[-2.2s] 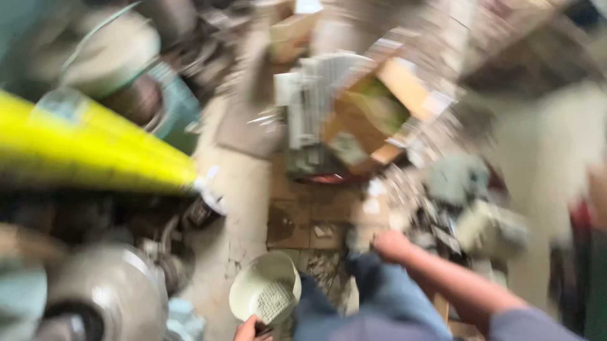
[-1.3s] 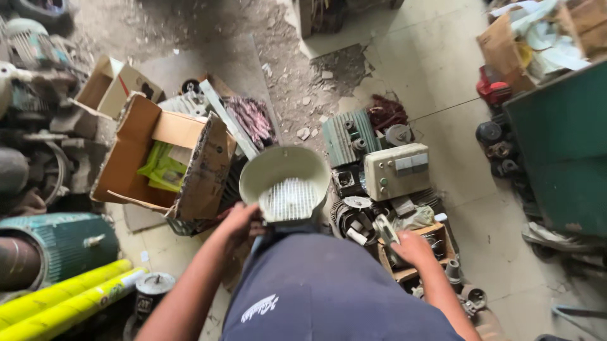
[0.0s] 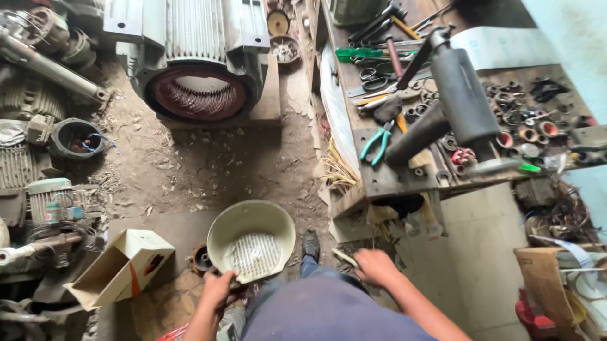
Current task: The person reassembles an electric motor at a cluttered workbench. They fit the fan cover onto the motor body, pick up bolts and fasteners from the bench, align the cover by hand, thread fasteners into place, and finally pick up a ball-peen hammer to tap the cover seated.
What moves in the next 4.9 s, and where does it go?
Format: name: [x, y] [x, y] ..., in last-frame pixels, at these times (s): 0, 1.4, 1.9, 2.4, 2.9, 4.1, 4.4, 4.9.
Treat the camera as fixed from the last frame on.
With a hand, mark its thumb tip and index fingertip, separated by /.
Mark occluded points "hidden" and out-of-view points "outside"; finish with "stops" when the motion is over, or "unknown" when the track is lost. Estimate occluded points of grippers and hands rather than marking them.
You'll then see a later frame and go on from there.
pale green round fan cover: [251, 242] [244, 125] [241, 98] [270, 93] [279, 101] [284, 102] [289, 99] [290, 103]
square terminal box lid: [345, 258] [323, 59] [324, 53] [358, 32] [406, 36] [396, 44] stops
left hand: [234, 273]/[227, 269] [212, 125]/[210, 121] [223, 95]/[224, 96] [260, 85]/[259, 86] [268, 85]/[266, 82] [277, 88]/[275, 85] [284, 90]/[282, 95] [288, 95]/[284, 102]
right hand: [357, 271]/[361, 265] [314, 92]/[326, 76] [313, 83]/[326, 70] [338, 58]/[358, 48] [389, 50]/[393, 48] outside outside [525, 105]/[539, 119]

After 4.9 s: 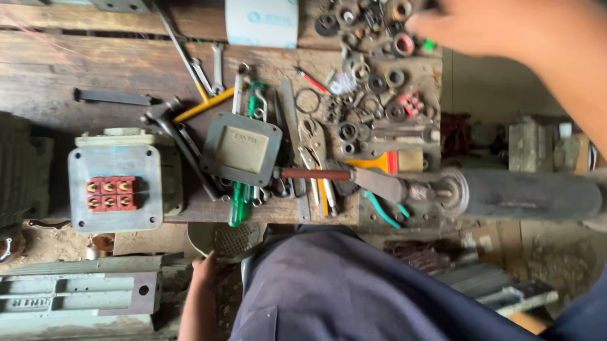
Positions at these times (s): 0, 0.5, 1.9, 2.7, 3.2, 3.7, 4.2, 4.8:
pale green round fan cover: [226, 240] [229, 252] [182, 217] [158, 216] [153, 213] [154, 213] [167, 221] [187, 245]
metal eye bolt: hidden [355, 11] [78, 83] outside outside outside [256, 0] [470, 99]
left hand: [217, 245]/[221, 246] [228, 277]/[231, 277] [174, 244]/[167, 249] [153, 244]/[146, 247] [150, 239]/[145, 245] [148, 234]/[137, 245] [154, 232]/[146, 242] [168, 240]/[175, 245]
right hand: [408, 35]/[424, 23] [337, 48]/[357, 26] [90, 84]/[58, 65] outside outside outside [263, 16]/[268, 5] [476, 108]/[465, 98]

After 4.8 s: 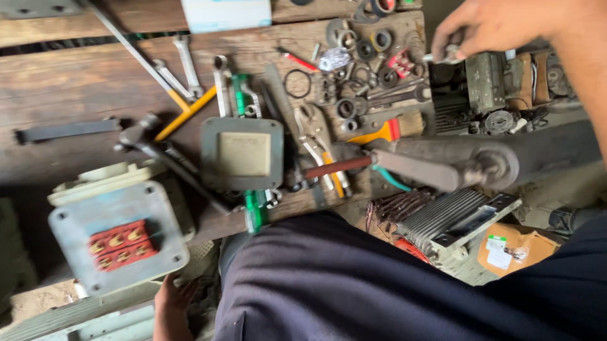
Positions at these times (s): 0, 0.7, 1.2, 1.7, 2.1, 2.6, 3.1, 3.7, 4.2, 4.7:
pale green round fan cover: [194, 260] [192, 271] [197, 275] [197, 271] [200, 270] [200, 269] [200, 268] [199, 270] [199, 273] [204, 273]
metal eye bolt: [448, 53] [347, 77] hidden hidden hidden outside outside outside hidden hidden
left hand: [174, 263]/[182, 264] [188, 270]/[193, 272] [190, 269]/[195, 270] [194, 265]/[196, 269] [197, 266]/[203, 270] [198, 270]/[202, 272] [197, 269]/[201, 272] [197, 268]/[198, 273] stops
right hand: [456, 61]/[442, 52] [365, 88]/[352, 78] outside outside outside outside outside outside outside [281, 128]/[258, 130]

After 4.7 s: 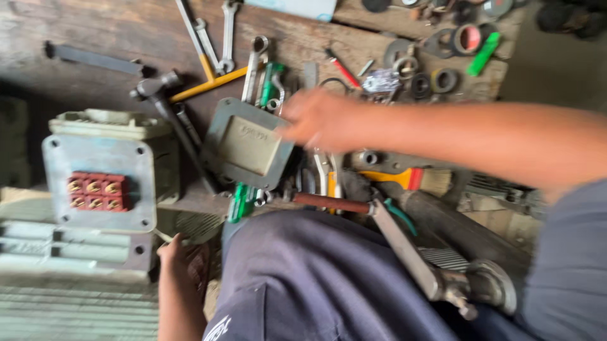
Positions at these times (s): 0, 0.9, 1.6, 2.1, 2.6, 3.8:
pale green round fan cover: [190, 230] [192, 228] [191, 228] [191, 226] [191, 228] [151, 210]
square terminal box lid: [247, 143] [234, 131] [239, 132] [264, 137] stops
left hand: [184, 222]/[180, 227] [189, 225]/[189, 231] [184, 234]/[182, 244] [195, 219]/[198, 221] [190, 232]/[194, 232] [140, 216]/[148, 217]
right hand: [306, 135]/[282, 128] [259, 142]/[262, 134] [268, 136]/[251, 127] [309, 141]/[297, 138] unknown

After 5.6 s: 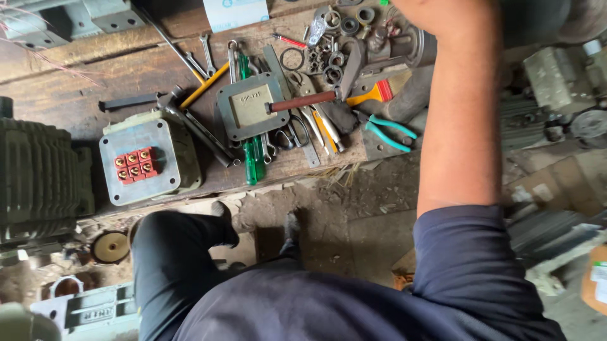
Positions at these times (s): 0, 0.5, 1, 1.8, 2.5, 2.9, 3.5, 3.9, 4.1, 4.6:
pale green round fan cover: [24, 324] outside outside outside outside outside outside [19, 335] [68, 320] [115, 310]
left hand: [104, 282]/[118, 272] [83, 302]/[95, 290] outside outside outside outside outside outside/[16, 328] [4, 320]/[59, 278] [50, 274]/[90, 260]

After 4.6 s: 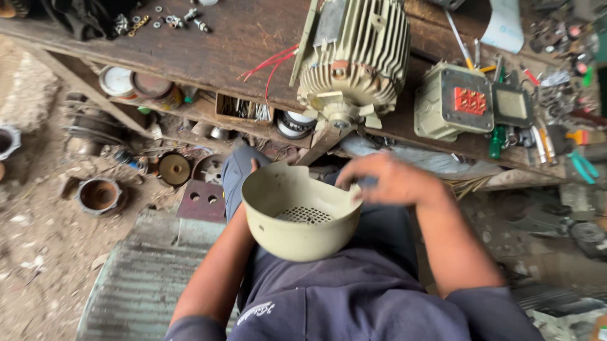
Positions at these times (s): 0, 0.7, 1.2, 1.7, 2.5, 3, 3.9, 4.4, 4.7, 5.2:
pale green round fan cover: [302, 210] [298, 220] [290, 214] [291, 215] [336, 136] [346, 122] [347, 111] [347, 110] [348, 110] [364, 102]
left hand: [256, 151]/[296, 156] [256, 161]/[287, 170] [241, 162]/[278, 170] [246, 159]/[279, 170] [279, 115]/[308, 125] [288, 99]/[316, 114] [292, 87]/[316, 106] [293, 84]/[318, 104] [291, 93]/[306, 107] [337, 141]/[308, 93]
right hand: [356, 203]/[347, 184] [339, 18]/outside unknown

